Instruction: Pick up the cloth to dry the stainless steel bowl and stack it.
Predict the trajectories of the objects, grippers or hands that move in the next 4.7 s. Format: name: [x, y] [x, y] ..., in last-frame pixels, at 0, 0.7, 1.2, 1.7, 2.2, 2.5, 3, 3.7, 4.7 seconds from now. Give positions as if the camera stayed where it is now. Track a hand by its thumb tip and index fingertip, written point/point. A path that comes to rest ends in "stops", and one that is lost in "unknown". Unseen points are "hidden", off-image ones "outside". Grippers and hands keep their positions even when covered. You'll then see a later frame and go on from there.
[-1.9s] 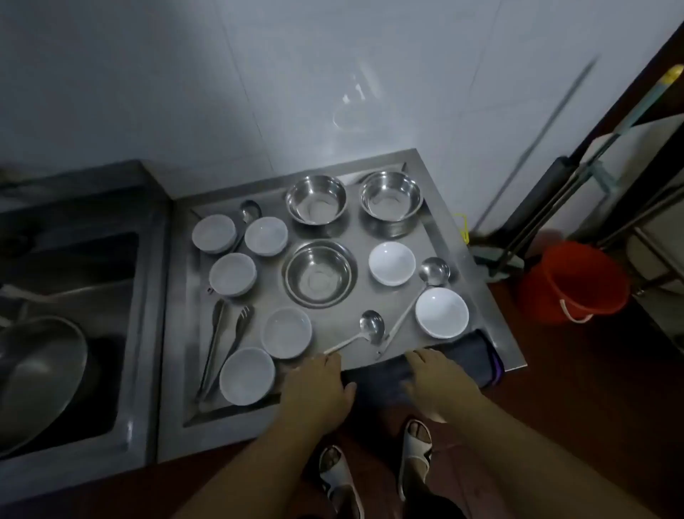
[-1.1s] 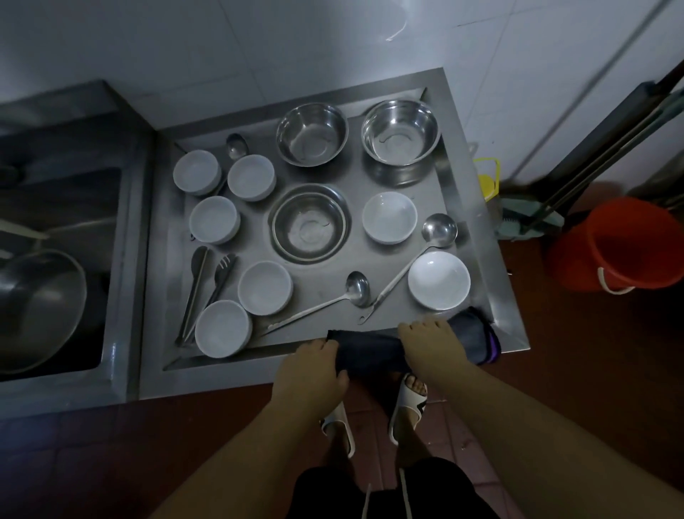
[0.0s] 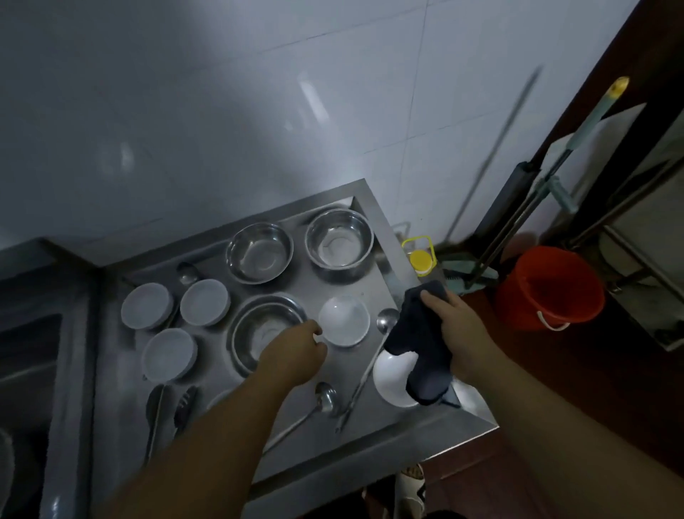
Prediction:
dark gray cloth with purple trim: [421, 340] [394, 282] [391, 281] [352, 299] [334, 334] [292, 332] [209, 385] [235, 359] [271, 322]
stainless steel bowl: [339, 239] [338, 238] [329, 245] [309, 290] [321, 331] [240, 279] [204, 292] [198, 274] [226, 263]
left hand: [319, 340]/[319, 328] [319, 264]/[320, 270] [315, 254]/[316, 256] [285, 292]/[300, 295] [285, 347]/[293, 304] [189, 298]/[160, 241] [131, 305]/[145, 266] [132, 275]/[122, 222] [171, 277]/[164, 210]
right hand: [420, 295]/[415, 293] [403, 258]/[401, 251] [392, 252]/[389, 251] [351, 291]/[363, 294] [317, 303]/[291, 293] [267, 281]/[269, 275] [152, 330]/[142, 310] [199, 316]/[224, 336] [259, 288]/[270, 280]

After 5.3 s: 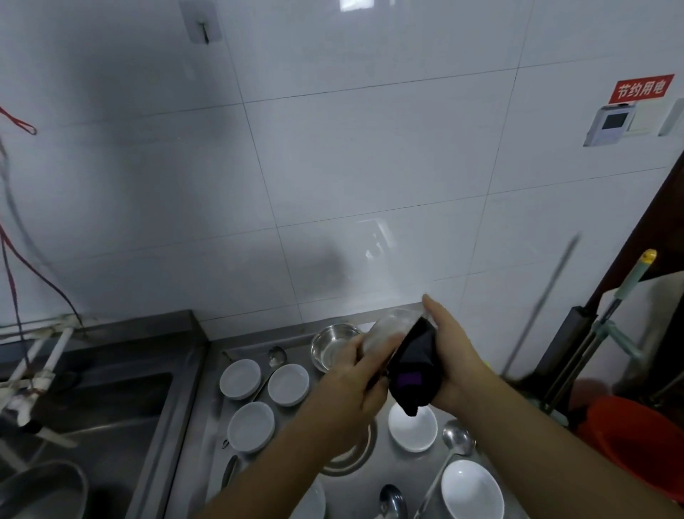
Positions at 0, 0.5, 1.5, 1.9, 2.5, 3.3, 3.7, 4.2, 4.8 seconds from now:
dark gray cloth with purple trim: [413, 367] [416, 366] [401, 327] [375, 323] [417, 342] [358, 329] [396, 311] [384, 367] [435, 359]
stainless steel bowl: [391, 332] [385, 318] [357, 338] [365, 360] [360, 324] [360, 356] [364, 340] [363, 316] [375, 331]
left hand: [388, 378]/[401, 332] [327, 354]/[343, 362] [329, 316]/[346, 309] [344, 328]/[368, 322] [315, 299]/[338, 297] [345, 311]/[371, 308] [332, 310]/[360, 305] [344, 308]/[369, 299] [407, 364]/[417, 363]
right hand: [415, 300]/[381, 330] [428, 308]/[404, 324] [402, 298]/[402, 282] [372, 313]/[359, 299] [426, 303]/[410, 300] [357, 328]/[353, 281] [397, 277]/[380, 258] [395, 330]/[385, 319] [414, 310]/[417, 311]

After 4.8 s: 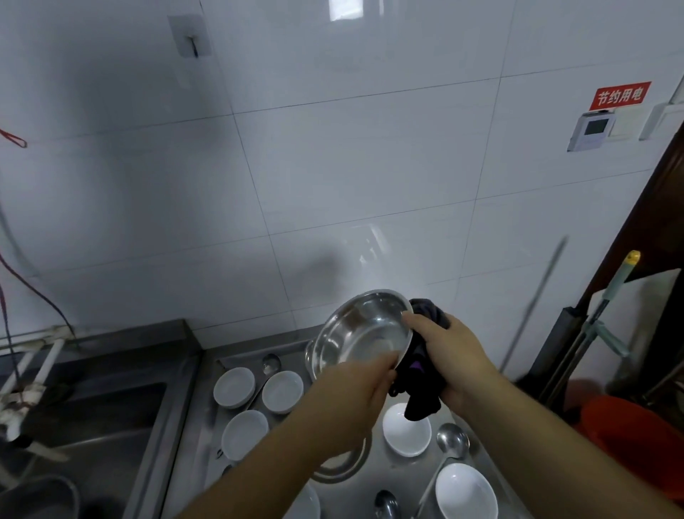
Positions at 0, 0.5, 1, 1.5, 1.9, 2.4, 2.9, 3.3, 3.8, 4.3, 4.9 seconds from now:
dark gray cloth with purple trim: [422, 364] [462, 381] [517, 395] [486, 388] [451, 363] [434, 356] [437, 350] [402, 357] [402, 371] [421, 373] [354, 357]
stainless steel bowl: [363, 337] [394, 348] [446, 372] [430, 372] [409, 358] [398, 357] stops
stainless steel bowl: [312, 355] [312, 355] [312, 355] [312, 355] [312, 355] [312, 355] [312, 355] [332, 358] [330, 354] [343, 366] [350, 369]
left hand: [394, 369]/[405, 367] [431, 387]/[433, 373] [390, 379]/[399, 378] [393, 379]/[395, 376] [380, 370]/[382, 363] [375, 372]/[373, 367] [365, 380]/[366, 373] [335, 383]/[339, 387] [324, 370]/[327, 374] [332, 374]/[339, 376] [319, 360]/[330, 356]
right hand: [401, 316]/[405, 317] [446, 358]/[456, 355] [498, 373]/[505, 365] [471, 375]/[476, 368] [441, 356]/[448, 355] [424, 352]/[435, 348] [433, 351]/[443, 343] [398, 362]/[401, 349] [391, 368]/[400, 354] [425, 342]/[401, 353] [355, 360]/[338, 319]

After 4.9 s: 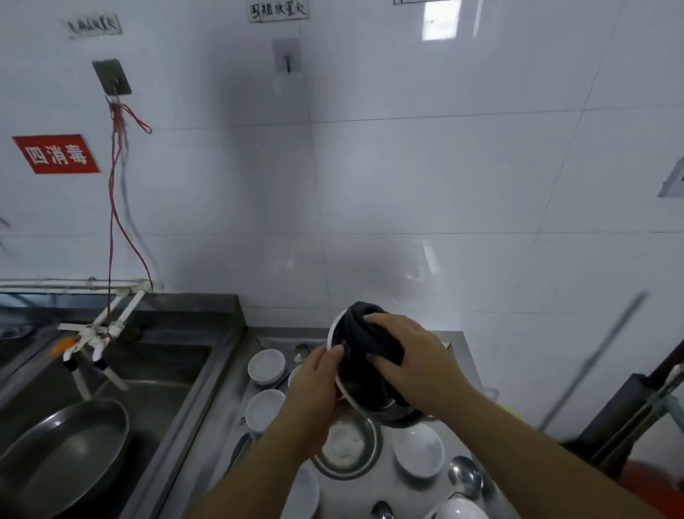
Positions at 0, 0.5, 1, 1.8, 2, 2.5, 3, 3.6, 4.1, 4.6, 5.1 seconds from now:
dark gray cloth with purple trim: [371, 353] [288, 354] [239, 407] [228, 409] [238, 387] [261, 393] [264, 376] [267, 393] [240, 440] [195, 363] [228, 364]
stainless steel bowl: [369, 369] [279, 343] [277, 369] [281, 362] [282, 387] [261, 360] [270, 351] [257, 345] [242, 346] [234, 362] [208, 403]
left hand: [340, 350]/[351, 351] [237, 333]/[254, 312] [231, 358]/[246, 339] [227, 350]/[248, 345] [229, 360]/[251, 357] [212, 341]/[232, 323] [223, 369]/[239, 338] [212, 376]/[207, 350] [201, 350]/[218, 341] [204, 360]/[218, 358] [169, 356]/[204, 364]
right hand: [371, 356]/[363, 316] [295, 346]/[296, 336] [235, 377]/[222, 359] [225, 372]/[218, 360] [246, 368]/[239, 343] [273, 381]/[281, 377] [268, 350]/[261, 351] [279, 342]/[260, 361] [256, 374]/[233, 395] [192, 390]/[184, 360] [235, 335]/[228, 318]

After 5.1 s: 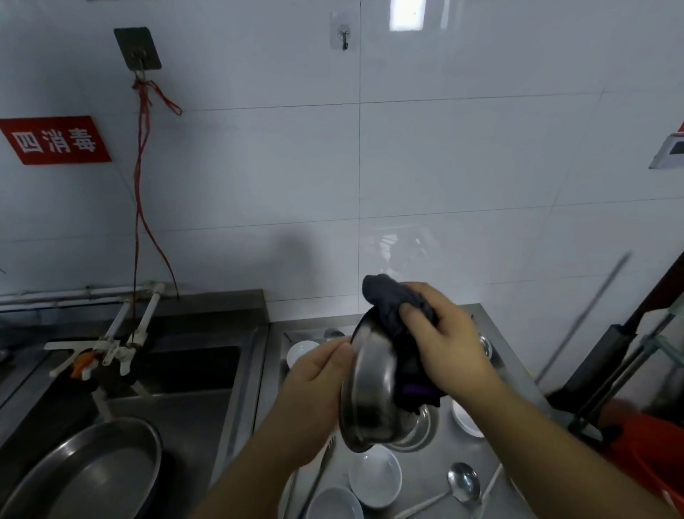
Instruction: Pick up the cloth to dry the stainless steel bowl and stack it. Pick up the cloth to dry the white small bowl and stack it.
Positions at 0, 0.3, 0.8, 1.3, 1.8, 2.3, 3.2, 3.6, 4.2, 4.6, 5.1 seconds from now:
dark gray cloth with purple trim: [404, 337] [422, 354] [378, 387] [385, 354] [402, 378] [486, 383] outside [641, 404] [524, 354] [505, 361] [497, 356]
stainless steel bowl: [372, 381] [372, 366] [361, 328] [369, 325] [377, 322] [428, 344] [626, 394] [572, 363] [478, 335] [465, 340] [459, 338]
left hand: [345, 335]/[374, 340] [338, 327]/[363, 345] [343, 324]/[361, 312] [364, 341]/[393, 336] [373, 327]/[393, 323] [451, 382]/[456, 375] [565, 393]/[567, 391] [526, 363]/[521, 359] [447, 340]/[445, 337] [435, 342]/[435, 340] [432, 341]/[434, 338]
right hand: [406, 307]/[389, 292] [430, 319]/[419, 312] [390, 358]/[373, 361] [381, 326]/[376, 300] [403, 353]/[392, 345] [477, 324]/[471, 337] outside [620, 372]/[622, 368] [512, 338]/[524, 339] [495, 346]/[505, 347] [488, 343]/[498, 342]

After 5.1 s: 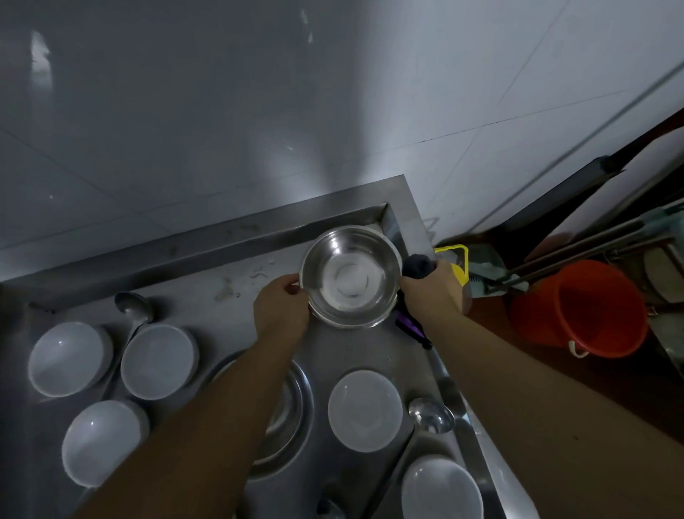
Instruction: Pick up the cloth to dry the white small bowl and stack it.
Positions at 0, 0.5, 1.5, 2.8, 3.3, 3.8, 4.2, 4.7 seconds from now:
dark gray cloth with purple trim: [413, 302] [436, 330] outside hidden hidden hidden hidden hidden
small white bowl: [364, 410] [364, 410] outside hidden hidden hidden hidden hidden
left hand: [304, 288]/[308, 278] [332, 357]/[320, 342] outside unknown
right hand: [400, 279]/[419, 272] [424, 307]/[445, 297] outside unknown

